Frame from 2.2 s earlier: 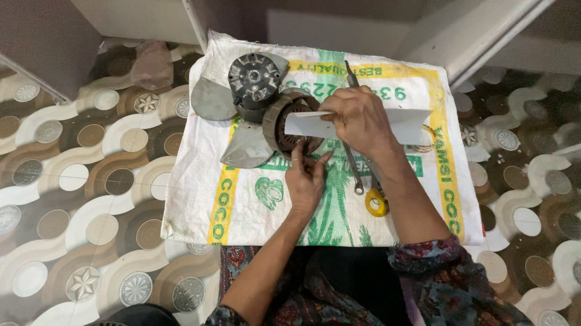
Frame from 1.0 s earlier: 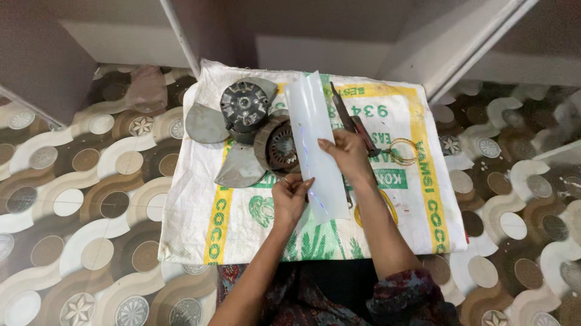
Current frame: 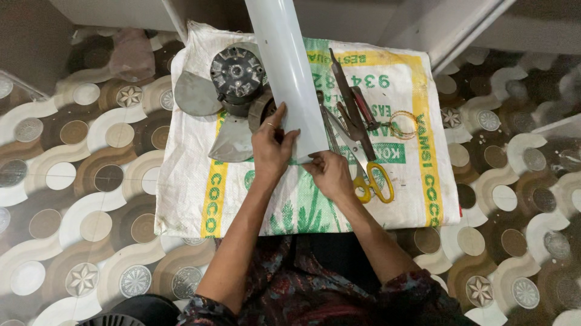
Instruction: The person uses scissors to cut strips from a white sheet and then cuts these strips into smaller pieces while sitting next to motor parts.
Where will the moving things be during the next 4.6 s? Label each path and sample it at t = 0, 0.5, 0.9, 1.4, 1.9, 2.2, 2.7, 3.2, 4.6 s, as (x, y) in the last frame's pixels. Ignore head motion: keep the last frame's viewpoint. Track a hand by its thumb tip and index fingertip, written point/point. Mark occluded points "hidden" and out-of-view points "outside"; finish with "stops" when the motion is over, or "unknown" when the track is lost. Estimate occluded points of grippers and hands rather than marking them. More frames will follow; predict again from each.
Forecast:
white plastic sheet: (289, 74) (295, 89) (320, 97) (304, 91) (288, 87) (293, 88) (291, 87) (285, 79) (297, 72)
left hand: (297, 133)/(283, 104) (300, 148)/(294, 123) (307, 150)/(294, 131) (306, 150)/(305, 153) (300, 145)/(300, 152) (303, 148)/(299, 153) (304, 143)/(300, 149) (307, 147)/(302, 139) (305, 141)/(305, 147)
right hand: (305, 166)/(308, 157) (317, 181)/(319, 179) (322, 182)/(323, 181) (316, 169)/(321, 169) (323, 166)/(330, 167) (319, 169)/(323, 168) (316, 167)/(316, 166) (313, 157)/(316, 156) (310, 155)/(312, 140)

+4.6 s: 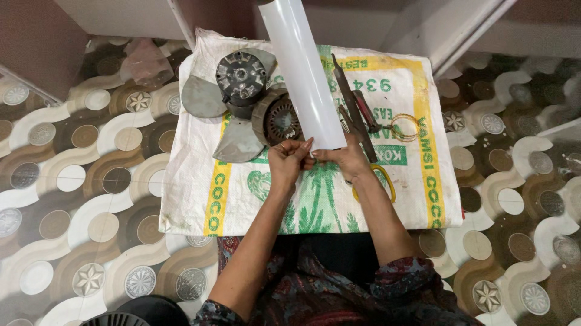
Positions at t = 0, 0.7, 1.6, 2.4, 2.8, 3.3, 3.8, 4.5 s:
white plastic sheet: (302, 72) (305, 75) (300, 76) (301, 71) (297, 69) (293, 62) (280, 49) (302, 55)
yellow-handled scissors: (368, 163) (368, 163) (368, 163) (364, 160) (356, 162) (388, 170) (348, 189) (339, 173)
left hand: (310, 140)/(310, 146) (309, 147)/(310, 148) (311, 148)/(310, 153) (308, 144)/(307, 147) (309, 139)/(307, 142) (308, 132)/(308, 134) (304, 120)/(302, 123) (314, 126)/(313, 128)
right hand: (314, 155)/(317, 140) (314, 156)/(317, 146) (314, 159)/(315, 149) (363, 184)/(373, 169) (362, 197)/(366, 169) (391, 194)/(400, 170) (361, 206)/(354, 191) (355, 197)/(342, 188)

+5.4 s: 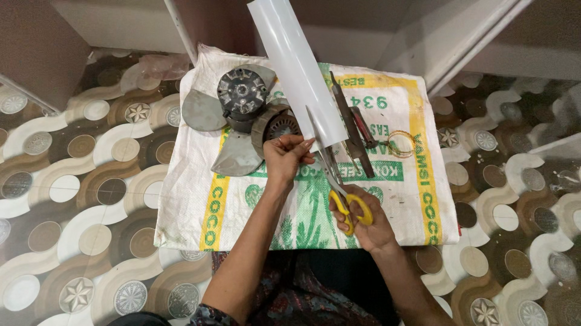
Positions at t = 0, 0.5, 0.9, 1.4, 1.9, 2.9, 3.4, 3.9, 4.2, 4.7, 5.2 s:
white plastic sheet: (298, 72) (298, 71) (299, 70) (300, 72) (299, 74) (301, 75) (303, 77) (300, 75) (311, 80) (310, 80) (314, 88)
right hand: (358, 200)/(336, 191) (361, 201)/(337, 196) (360, 202)/(337, 196) (365, 206)/(336, 201) (354, 211)/(336, 196) (359, 212)/(334, 193) (345, 215)/(333, 193) (346, 217)/(332, 195) (345, 211)/(330, 190) (343, 214)/(333, 197) (340, 215)/(328, 197)

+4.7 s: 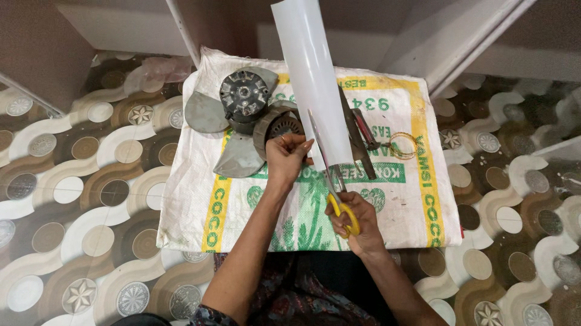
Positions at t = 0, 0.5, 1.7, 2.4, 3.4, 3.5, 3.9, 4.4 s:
white plastic sheet: (312, 81) (317, 90) (320, 101) (321, 106) (319, 114) (320, 114) (318, 119) (315, 116)
yellow-handled scissors: (330, 183) (328, 188) (330, 195) (331, 194) (334, 195) (334, 195) (332, 199) (326, 189)
left hand: (310, 141)/(311, 140) (308, 135)/(309, 137) (308, 139)/(309, 141) (310, 142)/(311, 142) (307, 135)/(309, 140) (307, 136)/(309, 140) (301, 124)/(303, 130) (299, 122)/(301, 128)
right hand: (344, 215)/(335, 199) (341, 216)/(330, 198) (340, 215)/(329, 197) (335, 216)/(332, 195) (341, 217)/(335, 197) (342, 217)/(335, 197) (341, 218)/(333, 200) (332, 206)/(325, 204)

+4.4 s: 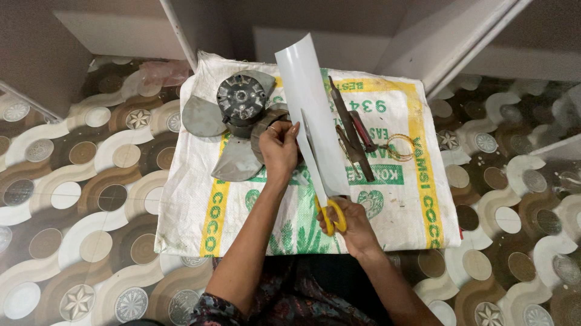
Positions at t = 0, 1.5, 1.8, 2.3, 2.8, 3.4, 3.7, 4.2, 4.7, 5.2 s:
white plastic sheet: (312, 118) (317, 119) (317, 121) (321, 123) (324, 130) (325, 131) (323, 136) (327, 137) (327, 143) (330, 144)

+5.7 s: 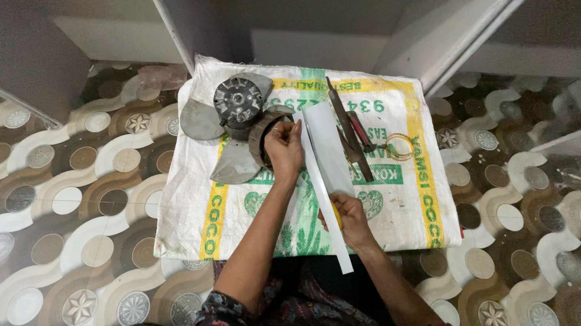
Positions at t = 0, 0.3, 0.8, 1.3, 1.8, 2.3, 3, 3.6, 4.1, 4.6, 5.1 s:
white plastic sheet: (328, 149) (327, 145) (327, 144) (329, 143) (330, 145) (329, 147) (329, 147) (330, 156) (326, 137) (320, 140) (325, 119)
yellow-handled scissors: (327, 192) (321, 174) (320, 175) (317, 174) (318, 174) (326, 173) (307, 191) stops
narrow white strip: (321, 192) (319, 195) (319, 194) (318, 196) (320, 198) (306, 176) (309, 168) (306, 161) (305, 144) (305, 145) (312, 131)
left hand: (298, 123)/(299, 129) (298, 124)/(299, 132) (297, 125)/(298, 132) (299, 125)/(299, 132) (299, 127)/(298, 136) (290, 115)/(289, 122) (302, 112)/(301, 109) (306, 146)/(305, 151) (305, 136)/(306, 142) (307, 136)/(306, 142) (317, 147)/(310, 140)
right hand: (327, 208)/(323, 205) (328, 191)/(325, 192) (326, 194)/(323, 193) (326, 196)/(325, 190) (326, 193)/(326, 191) (326, 190)/(329, 186) (305, 175)/(307, 174) (341, 176)/(359, 159) (326, 145)/(329, 142) (319, 148)/(321, 144) (322, 164)/(323, 157)

